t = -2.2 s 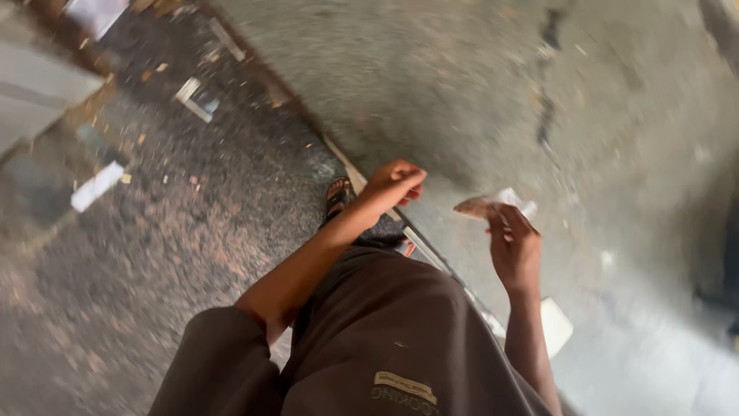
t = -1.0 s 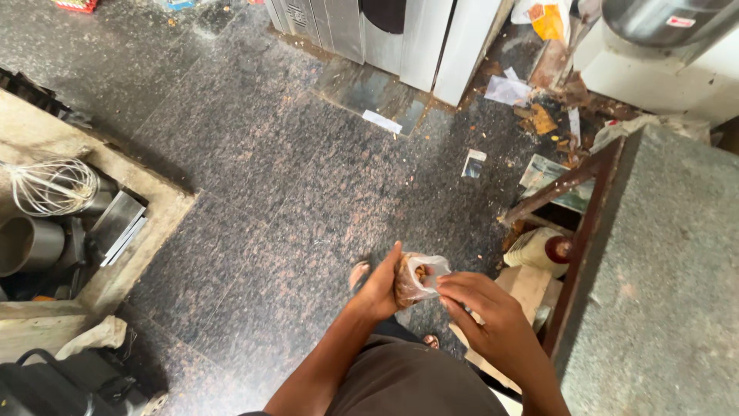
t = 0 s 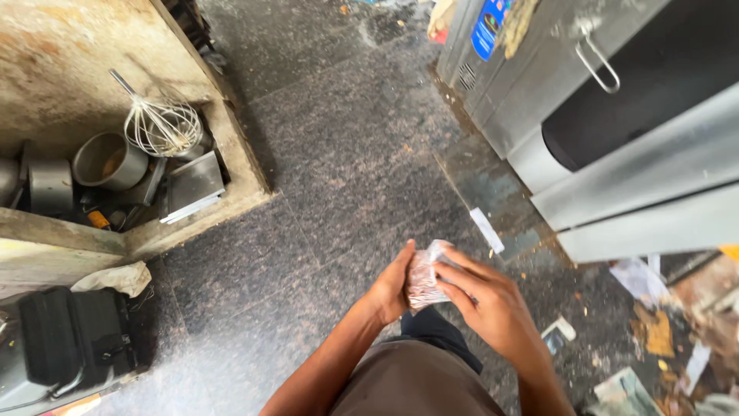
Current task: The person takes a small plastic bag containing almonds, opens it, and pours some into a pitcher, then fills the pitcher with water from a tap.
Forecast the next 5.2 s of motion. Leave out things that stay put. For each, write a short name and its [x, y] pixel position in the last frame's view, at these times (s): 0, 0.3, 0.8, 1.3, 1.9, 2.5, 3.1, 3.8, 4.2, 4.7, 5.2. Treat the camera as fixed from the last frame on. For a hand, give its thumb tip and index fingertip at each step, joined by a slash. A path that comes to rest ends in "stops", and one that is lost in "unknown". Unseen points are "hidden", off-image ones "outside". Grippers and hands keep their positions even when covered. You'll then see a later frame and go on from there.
small clear plastic bag of almonds: [426, 276] [422, 168] [384, 20] outside outside outside outside outside [231, 48] [171, 178] [16, 325]
left hand: [411, 241]/[438, 259] [394, 152]/[420, 165] [369, 24]/[394, 34] outside outside outside outside outside [230, 71]/[218, 51] [173, 194]/[156, 183] [3, 364]/outside
right hand: [444, 284]/[443, 262] [450, 150]/[442, 142] outside outside outside outside outside outside outside [48, 92]/[38, 94] outside

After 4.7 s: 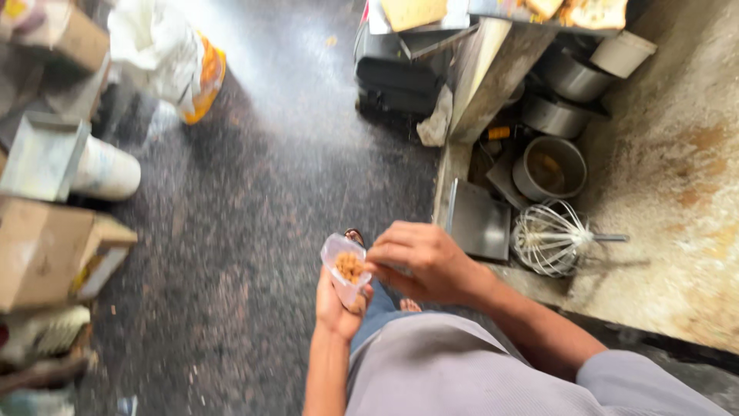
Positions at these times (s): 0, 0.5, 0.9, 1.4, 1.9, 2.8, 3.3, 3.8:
small clear plastic bag of almonds: [348, 268] [314, 90] [347, 13] outside outside outside outside outside
left hand: [327, 261]/[353, 252] [286, 74]/[313, 74] outside/[356, 0] outside outside outside outside outside
right hand: [371, 266]/[374, 256] [351, 40]/[355, 35] outside outside outside outside outside outside

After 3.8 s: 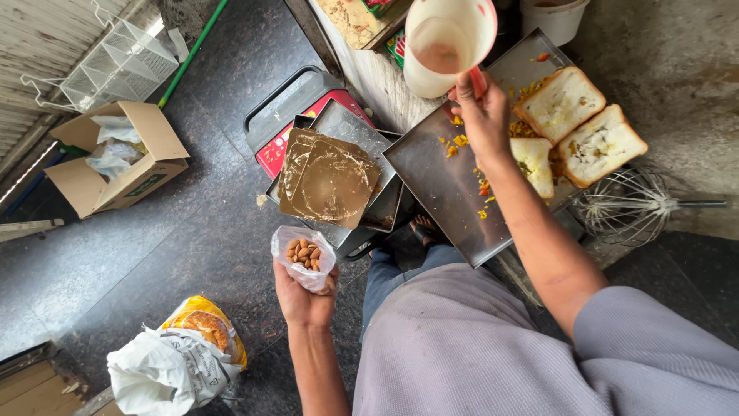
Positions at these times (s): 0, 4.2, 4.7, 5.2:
small clear plastic bag of almonds: [304, 257] [305, 254] [274, 303] [293, 263]
white plastic pitcher with red handle: [448, 44] hidden hidden [486, 94]
left hand: [274, 253]/[297, 235] [273, 251]/[299, 235] [251, 308]/[270, 288] [268, 261]/[290, 246]

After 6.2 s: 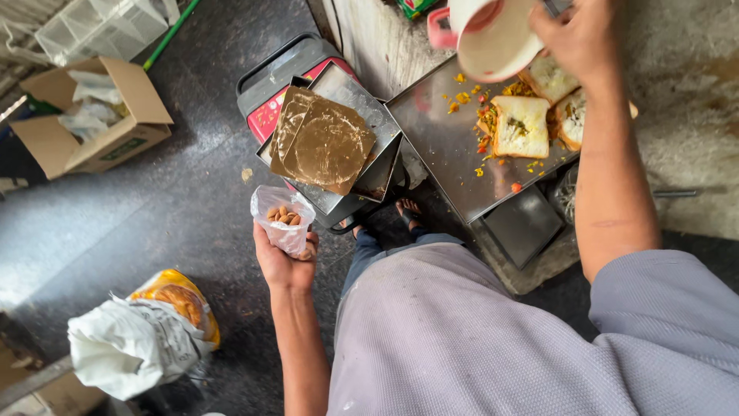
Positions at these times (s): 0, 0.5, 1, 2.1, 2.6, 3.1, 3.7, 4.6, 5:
small clear plastic bag of almonds: [284, 220] [313, 213] [313, 204] [269, 187] [188, 292] [189, 283] [246, 215] [295, 170] [316, 174]
white plastic pitcher with red handle: [494, 35] outside [470, 21] [470, 21] [470, 21] [470, 21] [470, 21] [493, 19] [502, 18]
metal tray with three bread slices: [491, 127] [491, 127] [491, 127] [437, 202] [309, 155] [310, 144] [309, 111] stops
left hand: [256, 219]/[279, 203] [274, 217]/[301, 200] [277, 207]/[303, 191] [229, 188]/[261, 175] [154, 299]/[176, 277] [161, 287]/[180, 270] [214, 203]/[238, 194] [275, 143]/[304, 127] [310, 215]/[327, 212]
right hand: [528, 21]/[533, 3] outside [539, 162]/[544, 184] [470, 290]/[483, 260] [351, 191]/[354, 173] [337, 191]/[350, 172] [357, 224]/[358, 215] unknown

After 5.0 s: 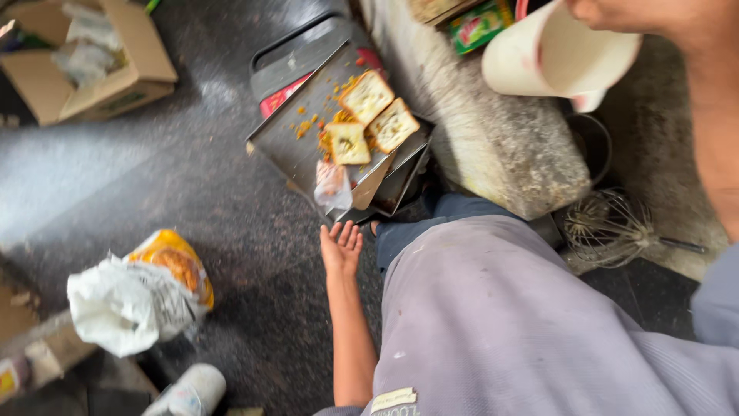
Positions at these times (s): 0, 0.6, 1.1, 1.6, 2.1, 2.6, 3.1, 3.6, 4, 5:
white plastic pitcher with red handle: [559, 53] [707, 1] outside outside outside outside outside outside [691, 4] [650, 48]
left hand: [321, 227]/[338, 222] [554, 35]/[553, 45] outside outside outside outside outside [547, 35]/[545, 32] [406, 132]/[401, 123] [384, 146]/[375, 131]
right hand: [578, 24]/[587, 12] outside outside outside outside outside outside/[631, 15] [704, 19]/[684, 36] outside/[734, 29] [736, 24]/[714, 57]

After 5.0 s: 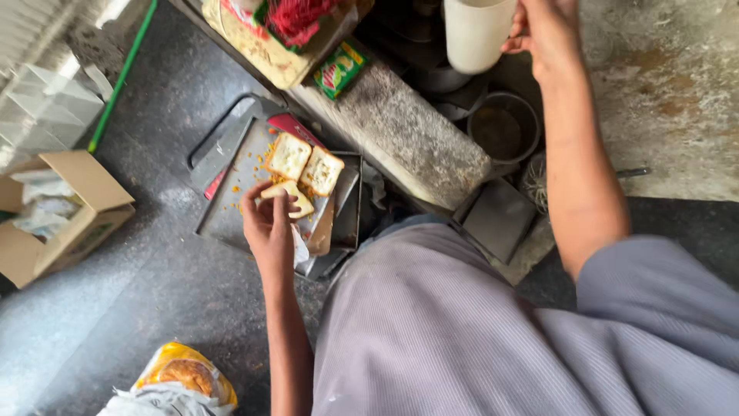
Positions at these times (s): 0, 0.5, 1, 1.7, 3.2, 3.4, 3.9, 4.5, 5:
white plastic pitcher with red handle: [479, 30] [564, 172] [548, 102] [580, 67] [480, 16] outside outside outside outside
left hand: [281, 194]/[271, 184] [296, 194]/[287, 181] [310, 173]/[302, 159] [310, 198]/[304, 185] outside outside outside outside outside
right hand: outside/[519, 20] [539, 149]/[535, 161] [502, 140]/[511, 133] [546, 105]/[559, 102] [502, 35]/[500, 38] outside/[464, 10] outside outside outside/[444, 19]

